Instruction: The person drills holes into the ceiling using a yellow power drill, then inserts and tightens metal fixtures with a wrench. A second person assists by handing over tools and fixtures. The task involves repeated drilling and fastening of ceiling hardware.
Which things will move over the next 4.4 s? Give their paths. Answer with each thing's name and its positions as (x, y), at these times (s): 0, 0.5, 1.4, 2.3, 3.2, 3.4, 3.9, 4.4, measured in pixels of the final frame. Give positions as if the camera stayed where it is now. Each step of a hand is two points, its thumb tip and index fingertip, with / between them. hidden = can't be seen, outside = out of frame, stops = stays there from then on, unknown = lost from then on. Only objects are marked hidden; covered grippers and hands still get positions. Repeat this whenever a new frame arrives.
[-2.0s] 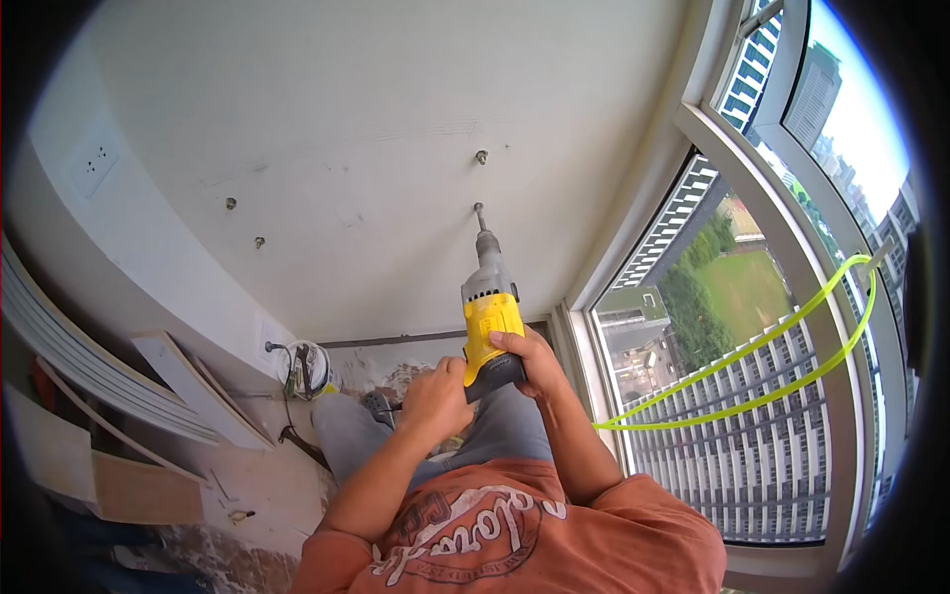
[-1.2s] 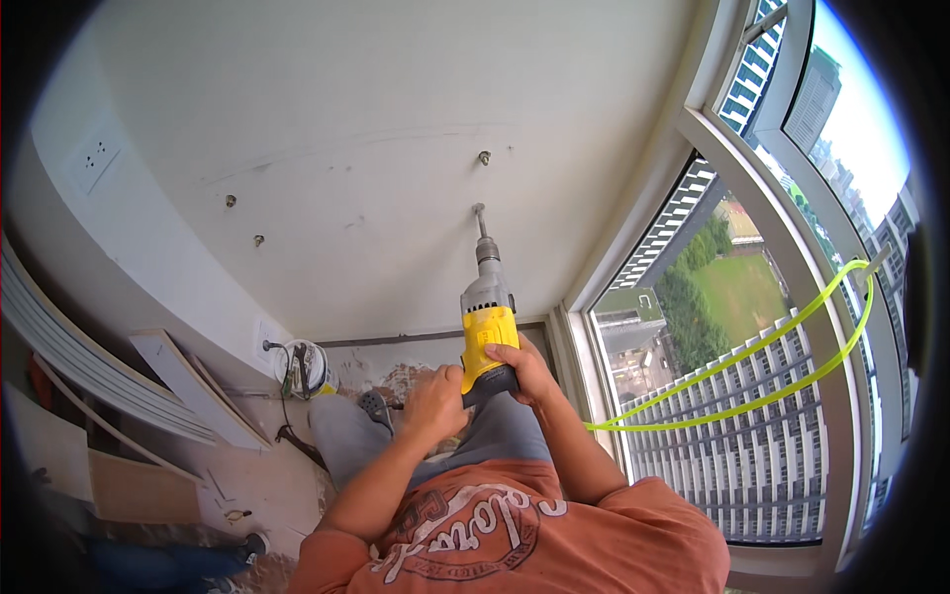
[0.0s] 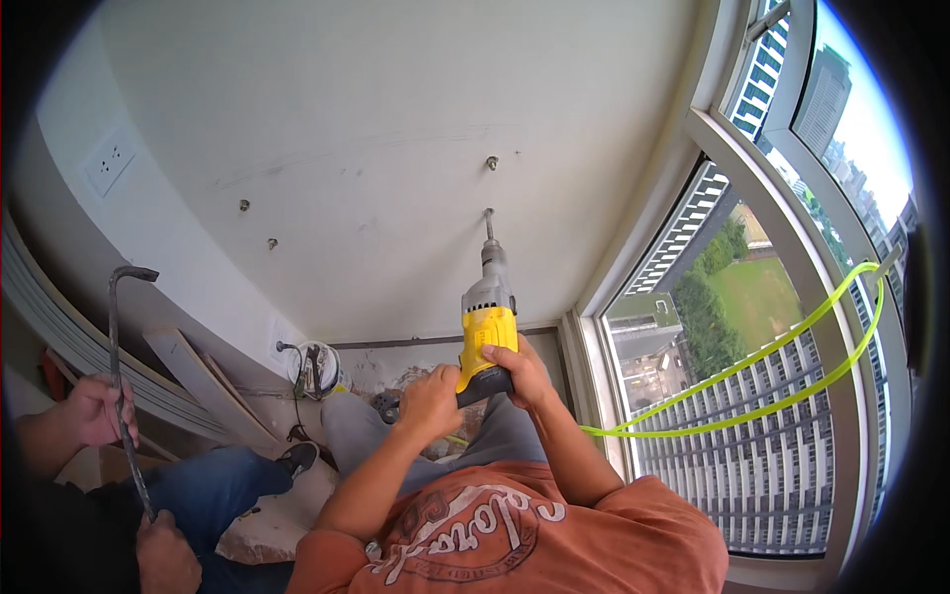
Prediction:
yellow power drill: (488, 328) (489, 332) (473, 314) (483, 321) (494, 308) (517, 322) (492, 306) (487, 305)
left hand: (461, 406)/(456, 380) (458, 406)/(454, 378) (438, 389)/(432, 363) (455, 396)/(451, 375) (467, 388)/(461, 364) (492, 393)/(489, 375) (458, 375)/(459, 355) (450, 375)/(449, 357)
right hand: (489, 350)/(481, 337) (487, 338)/(473, 340) (469, 313)/(457, 314) (479, 333)/(469, 331) (500, 308)/(483, 312) (526, 324)/(505, 325) (503, 303)/(485, 305) (498, 305)/(478, 305)

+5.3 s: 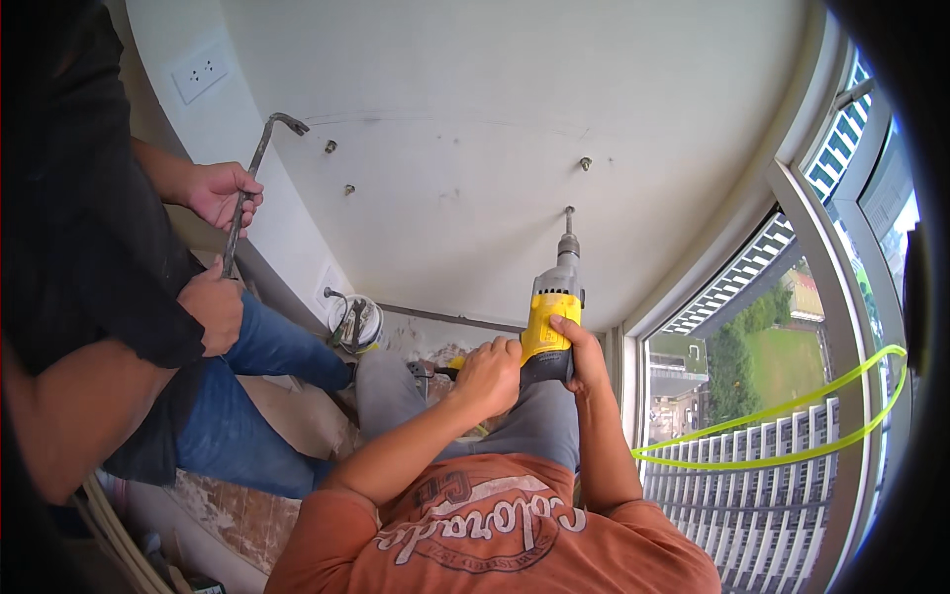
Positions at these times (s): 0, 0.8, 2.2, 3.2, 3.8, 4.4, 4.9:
yellow power drill: (554, 313) (556, 321) (569, 309) (542, 335) (543, 333) (552, 310) (574, 311)
left hand: (510, 378)/(511, 358) (510, 376)/(514, 363) (528, 379)/(527, 354) (499, 392)/(499, 373) (497, 393)/(499, 374) (502, 370)/(506, 352) (531, 373)/(534, 359)
right hand: (557, 319)/(542, 317) (560, 327)/(543, 323) (575, 310)/(556, 312) (541, 338)/(533, 332) (540, 339)/(533, 332) (552, 312)/(540, 309) (584, 313)/(565, 312)

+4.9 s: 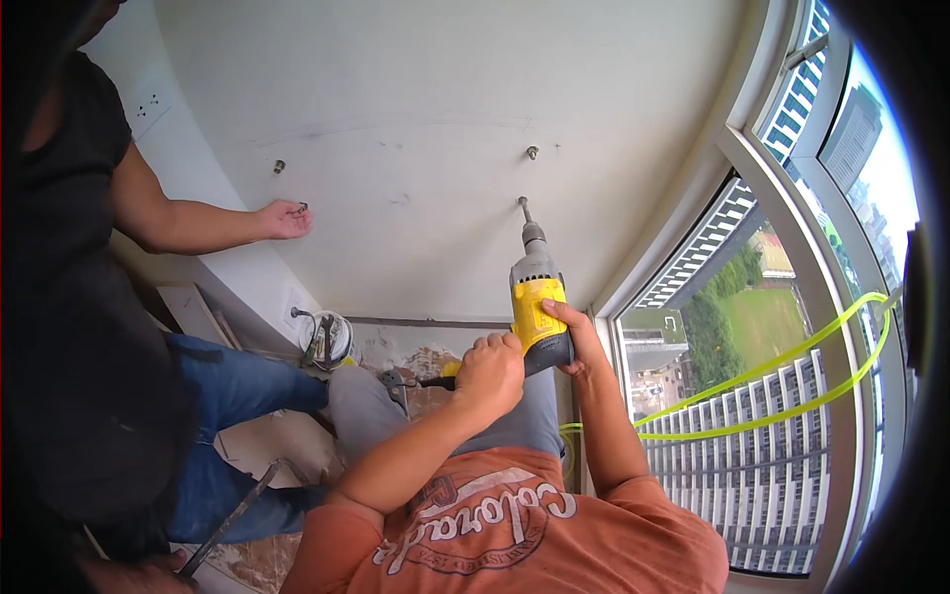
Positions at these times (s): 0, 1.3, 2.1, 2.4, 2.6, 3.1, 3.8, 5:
yellow power drill: (537, 300) (515, 334) (509, 313) (511, 318) (511, 320) (513, 313) (513, 328) (498, 392)
left hand: (504, 368)/(504, 353) (476, 397)/(477, 381) (467, 377)/(471, 363) (471, 379)/(473, 364) (472, 387)/(474, 367) (477, 382)/(477, 363) (483, 396)/(478, 372) (494, 439)/(477, 415)
right hand: (548, 301)/(529, 302) (517, 343)/(506, 335) (508, 321)/(498, 318) (508, 321)/(499, 318) (509, 326)/(501, 324) (511, 321)/(502, 318) (510, 336)/(504, 330) (499, 409)/(494, 390)

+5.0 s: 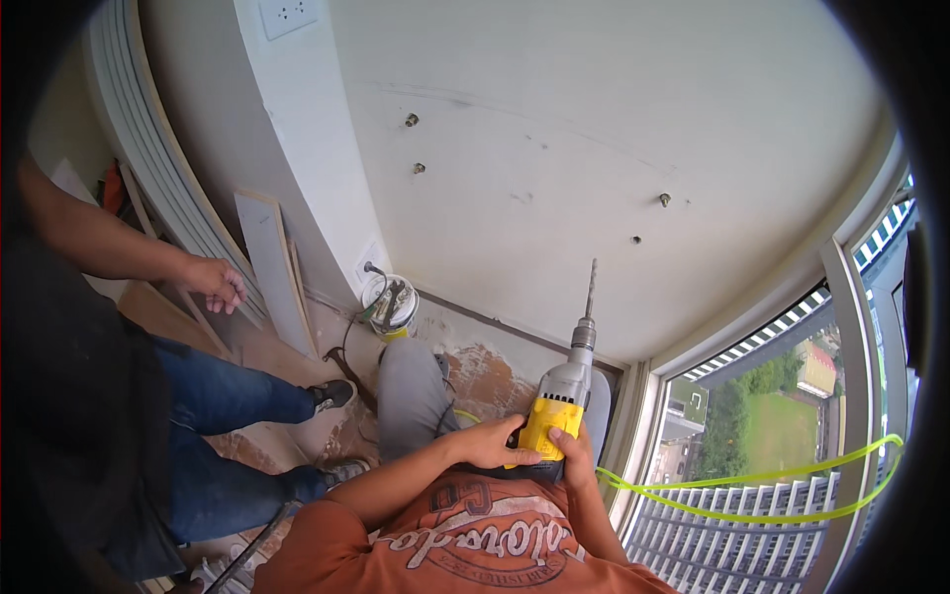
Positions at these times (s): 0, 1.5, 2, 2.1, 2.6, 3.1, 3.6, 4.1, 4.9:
yellow power drill: (557, 416) (504, 386) (476, 383) (477, 386) (487, 391) (485, 389) (478, 385) (468, 372) (468, 372)
left hand: (537, 459)/(524, 430) (506, 412)/(491, 365) (476, 404)/(474, 374) (478, 405)/(478, 376) (485, 397)/(489, 378) (485, 390)/(486, 376) (487, 383)/(488, 367) (424, 324)/(424, 325) (388, 327)/(386, 323)
right hand: (554, 432)/(552, 412) (530, 435)/(543, 410) (594, 389)/(607, 376) (596, 390)/(608, 377) (607, 386)/(620, 377) (605, 381)/(619, 370) (601, 379)/(612, 367) (596, 376)/(604, 367) (592, 372)/(600, 364)

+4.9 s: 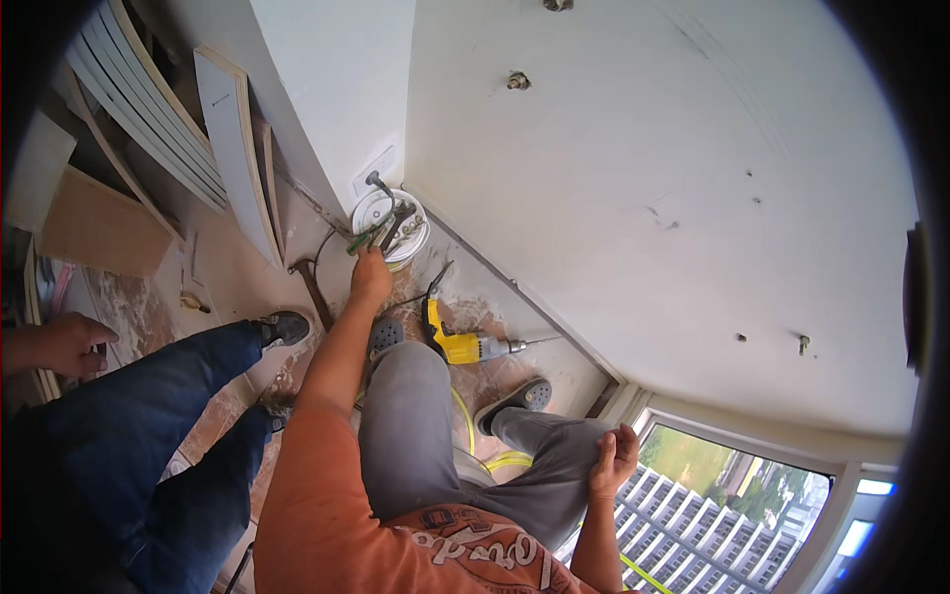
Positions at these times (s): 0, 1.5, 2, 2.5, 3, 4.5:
dark adjustable wrench: (392, 230) (465, 104) (466, 102) (469, 108) (472, 105) (487, 111)
left hand: (378, 262)/(376, 254) (471, 104)/(466, 120) (481, 97)/(467, 119) (479, 106)/(479, 122) (483, 100)/(476, 122) (487, 99)/(496, 122)

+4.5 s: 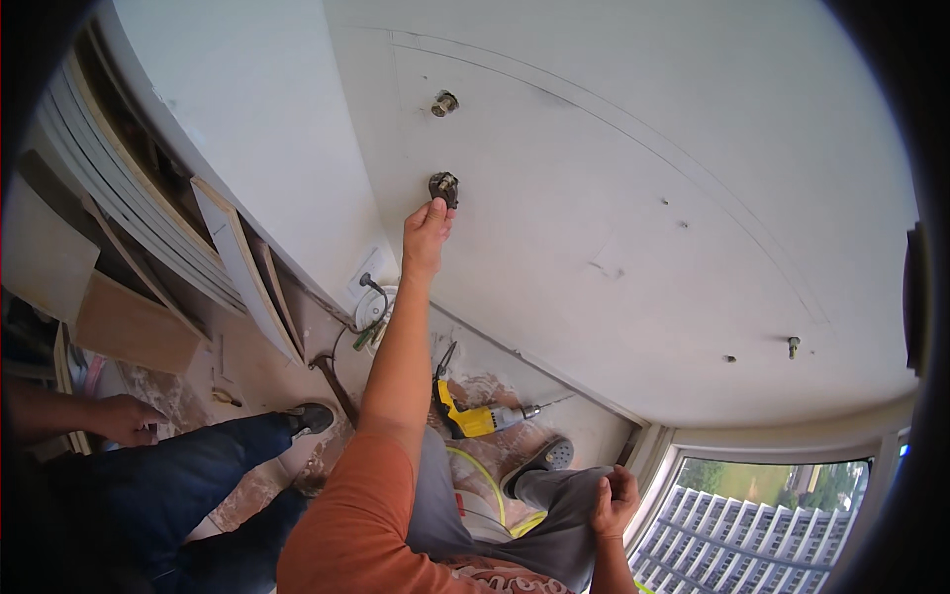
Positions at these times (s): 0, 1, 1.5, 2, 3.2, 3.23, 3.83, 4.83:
dark adjustable wrench: (441, 206) (471, 233) (475, 232) (474, 230) (470, 228) (469, 227) (475, 233) (505, 199)
left hand: (439, 196)/(454, 214) (449, 205)/(472, 216) (449, 199)/(473, 211) (449, 203)/(470, 210) (447, 195)/(463, 207) (447, 195)/(461, 207) (455, 204)/(464, 214) (471, 186)/(487, 200)
right hand: (604, 478)/(615, 468) (606, 481)/(616, 472) (605, 481)/(615, 471) (604, 482)/(614, 472) (604, 483)/(614, 473) (603, 483)/(614, 473) (500, 259)/(484, 276) (537, 195)/(539, 222)

